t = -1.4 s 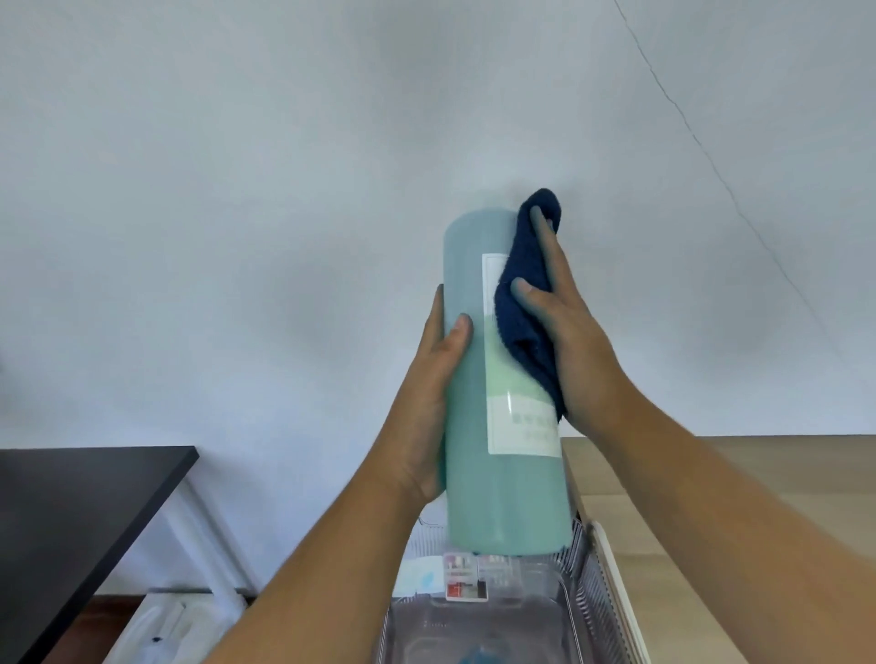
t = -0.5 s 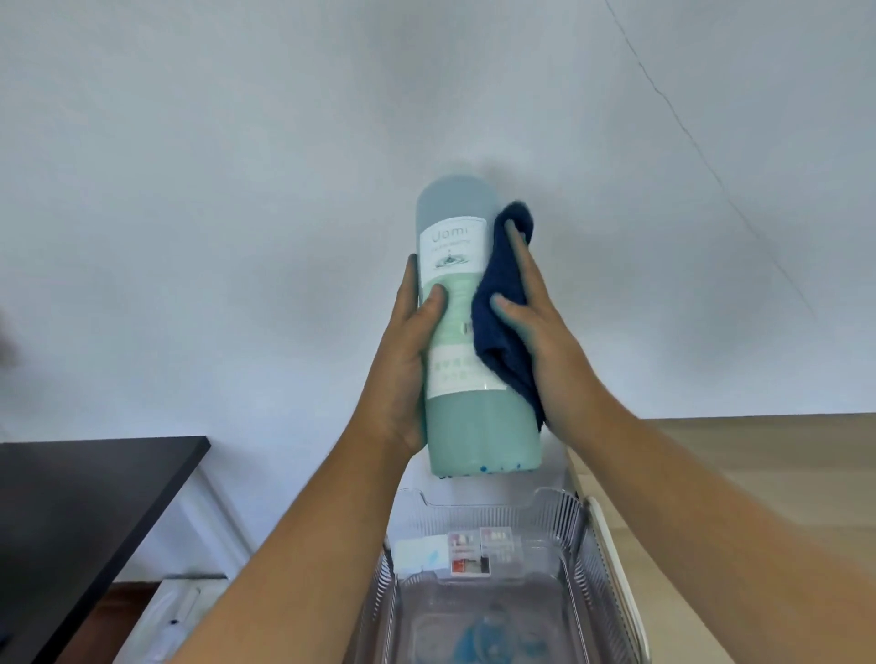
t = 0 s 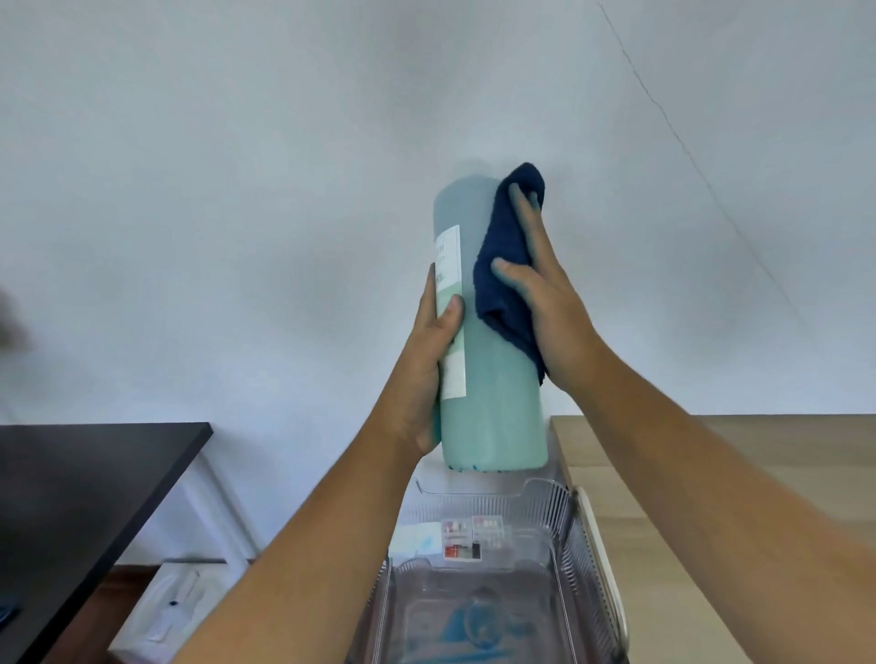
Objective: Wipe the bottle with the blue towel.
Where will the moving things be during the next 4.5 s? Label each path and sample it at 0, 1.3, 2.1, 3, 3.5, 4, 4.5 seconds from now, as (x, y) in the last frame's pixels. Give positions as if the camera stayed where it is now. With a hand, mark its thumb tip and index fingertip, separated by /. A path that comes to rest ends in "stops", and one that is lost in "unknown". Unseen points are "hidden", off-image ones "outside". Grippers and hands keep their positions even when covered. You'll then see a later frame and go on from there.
pale green plastic bottle: (482, 326) (489, 304) (458, 279) (439, 229) (470, 230) (474, 235) (486, 231)
dark blue towel: (506, 271) (517, 251) (487, 281) (486, 315) (529, 338) (532, 335) (541, 326)
left hand: (472, 290)/(473, 260) (485, 285)/(484, 242) (451, 252)/(463, 218) (429, 214)/(427, 174) (453, 201)/(484, 214) (484, 211)/(458, 168) (504, 216)/(446, 153)
right hand: (491, 264)/(509, 188) (502, 237)/(520, 150) (464, 275)/(465, 186) (463, 359)/(441, 284) (491, 345)/(513, 249) (512, 346)/(500, 269) (511, 359)/(507, 267)

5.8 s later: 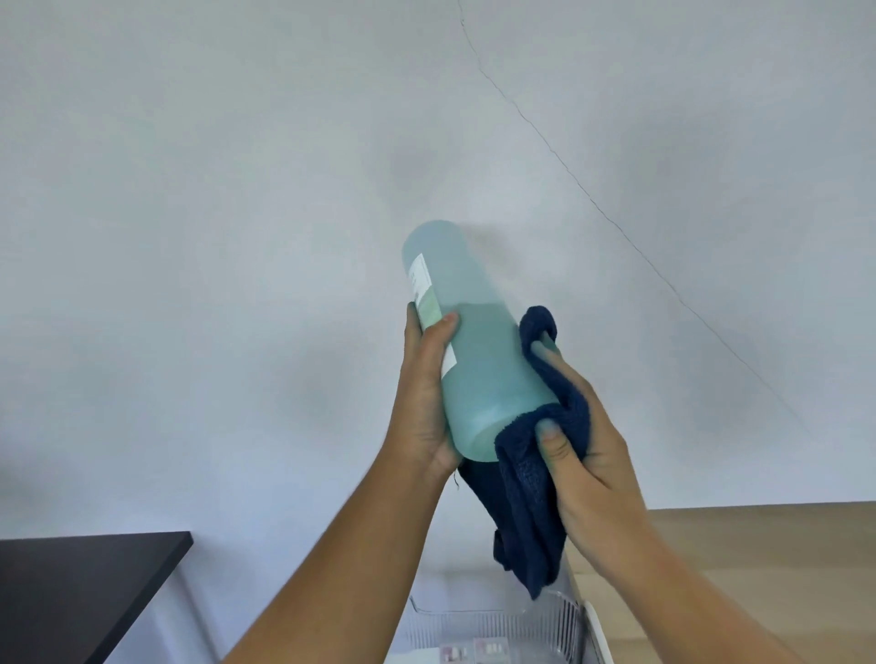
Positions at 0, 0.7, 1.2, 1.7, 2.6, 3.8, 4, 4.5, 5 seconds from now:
pale green plastic bottle: (468, 340) (458, 341) (464, 345) (466, 342) (481, 341) (457, 358) (461, 367) (503, 412) (492, 469)
dark blue towel: (531, 459) (528, 443) (515, 441) (527, 444) (520, 449) (540, 461) (505, 437) (551, 461) (535, 503)
left hand: (470, 317)/(469, 295) (451, 322)/(464, 305) (473, 332)/(474, 310) (479, 329)/(471, 301) (493, 348)/(454, 301) (453, 356)/(461, 334) (482, 374)/(459, 332) (515, 434)/(473, 363) (520, 480)/(479, 408)
right hand: (524, 412)/(533, 348) (503, 445)/(498, 364) (485, 443)/(477, 372) (497, 453)/(492, 376) (491, 451)/(485, 381) (542, 420)/(508, 405) (494, 426)/(481, 369) (533, 413)/(537, 358) (525, 470)/(514, 421)

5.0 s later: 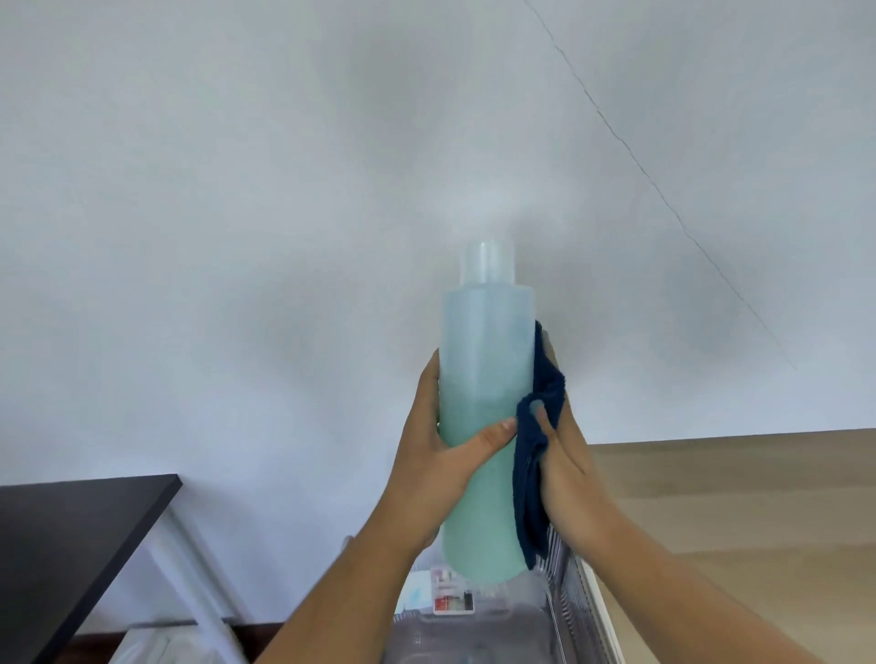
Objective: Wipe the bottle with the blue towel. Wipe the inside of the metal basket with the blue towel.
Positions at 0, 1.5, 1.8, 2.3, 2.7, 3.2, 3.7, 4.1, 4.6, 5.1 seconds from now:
pale green plastic bottle: (486, 411) (402, 578) (390, 588) stops
dark blue towel: (534, 445) outside (529, 663) (531, 642) outside outside (519, 652) outside outside outside
left hand: (517, 421)/(472, 347) (425, 606)/(381, 546) (414, 618)/(371, 557) (340, 611)/(331, 577) (352, 579)/(342, 532) (344, 575)/(340, 534) stops
right hand: (524, 411)/(511, 360) (526, 649)/(491, 605) (529, 647)/(487, 606) (528, 645)/(499, 614) outside/(488, 648) outside outside/(511, 642) outside outside outside

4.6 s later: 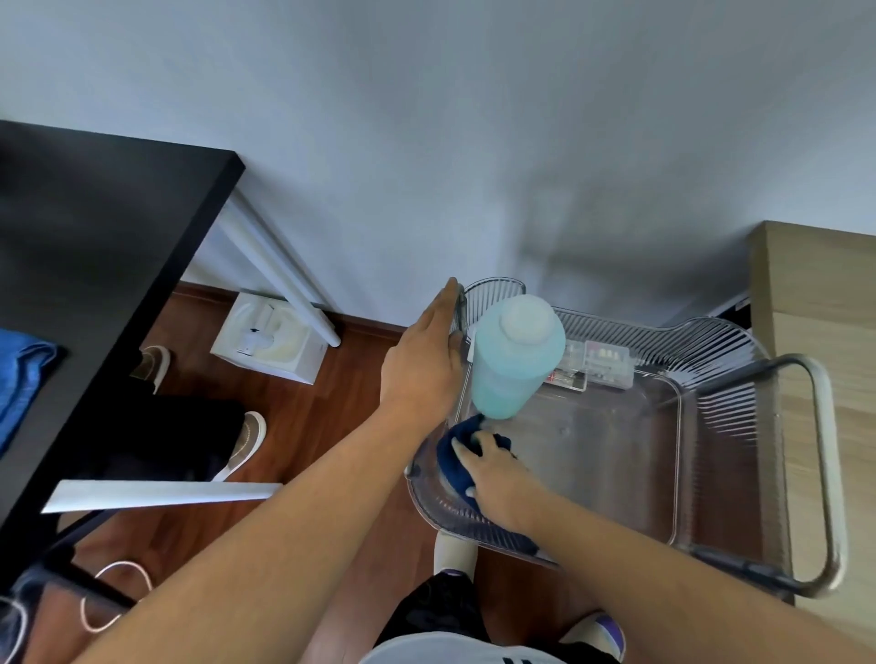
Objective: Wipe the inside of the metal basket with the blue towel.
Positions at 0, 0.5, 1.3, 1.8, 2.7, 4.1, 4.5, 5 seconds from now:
dark blue towel: (465, 472) (575, 513) (648, 491) (533, 472) (459, 476) (565, 503) (554, 466) (578, 490)
right hand: (469, 487)/(456, 431) (603, 528)/(573, 526) (664, 484)/(631, 454) (553, 483)/(541, 453) (476, 497)/(449, 468) (589, 518)/(570, 494) (573, 482)/(551, 445) (599, 503)/(572, 477)

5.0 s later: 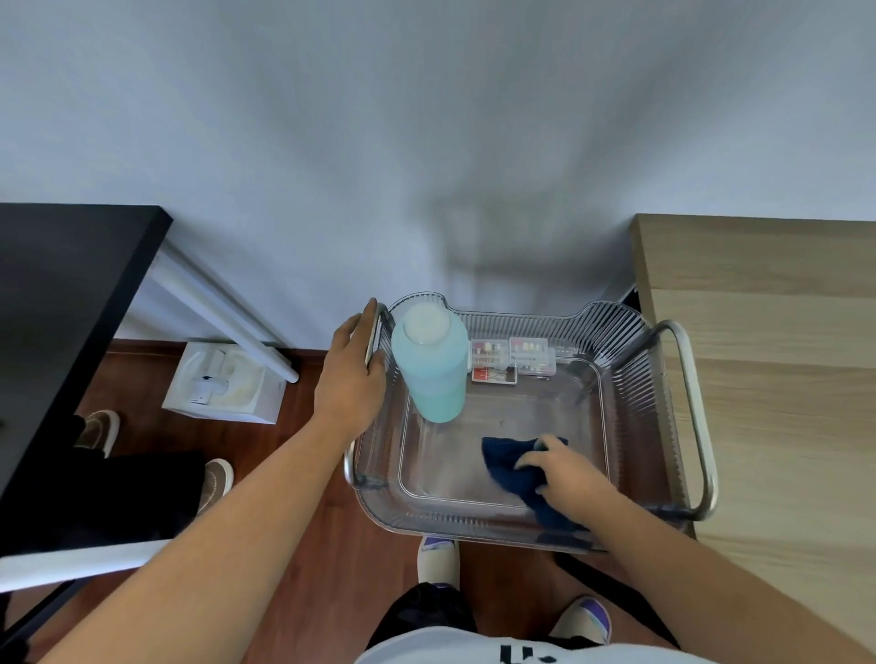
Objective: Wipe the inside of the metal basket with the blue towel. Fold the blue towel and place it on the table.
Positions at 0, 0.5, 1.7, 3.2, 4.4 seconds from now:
dark blue towel: (520, 474) (544, 475) outside outside outside
left hand: (375, 348)/(371, 298) (375, 345)/(371, 299) outside (775, 572)/(770, 542) outside
right hand: (539, 482)/(514, 463) (562, 469)/(539, 453) outside outside outside

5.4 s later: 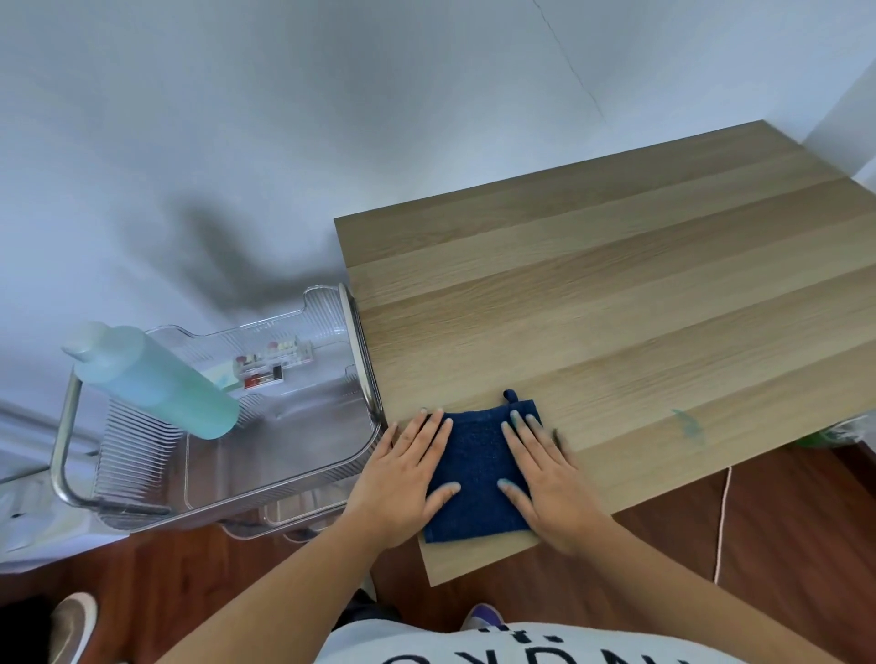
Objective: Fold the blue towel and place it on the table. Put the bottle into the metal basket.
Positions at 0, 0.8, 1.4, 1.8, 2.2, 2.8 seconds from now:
pale green plastic bottle: (156, 383) (156, 383) (156, 383) (144, 382) (216, 380) (306, 307)
dark blue towel: (479, 472) (353, 391) stops
left hand: (459, 479)/(448, 416) (366, 441)/(343, 384) (108, 404)/(51, 351) (114, 400)/(81, 344) (185, 381)/(184, 326) (281, 313)/(279, 264)
right hand: (498, 476)/(504, 420) (457, 389)/(449, 346) (142, 382)/(138, 317) (131, 389)/(131, 328) (209, 378)/(205, 319) (300, 310)/(308, 258)

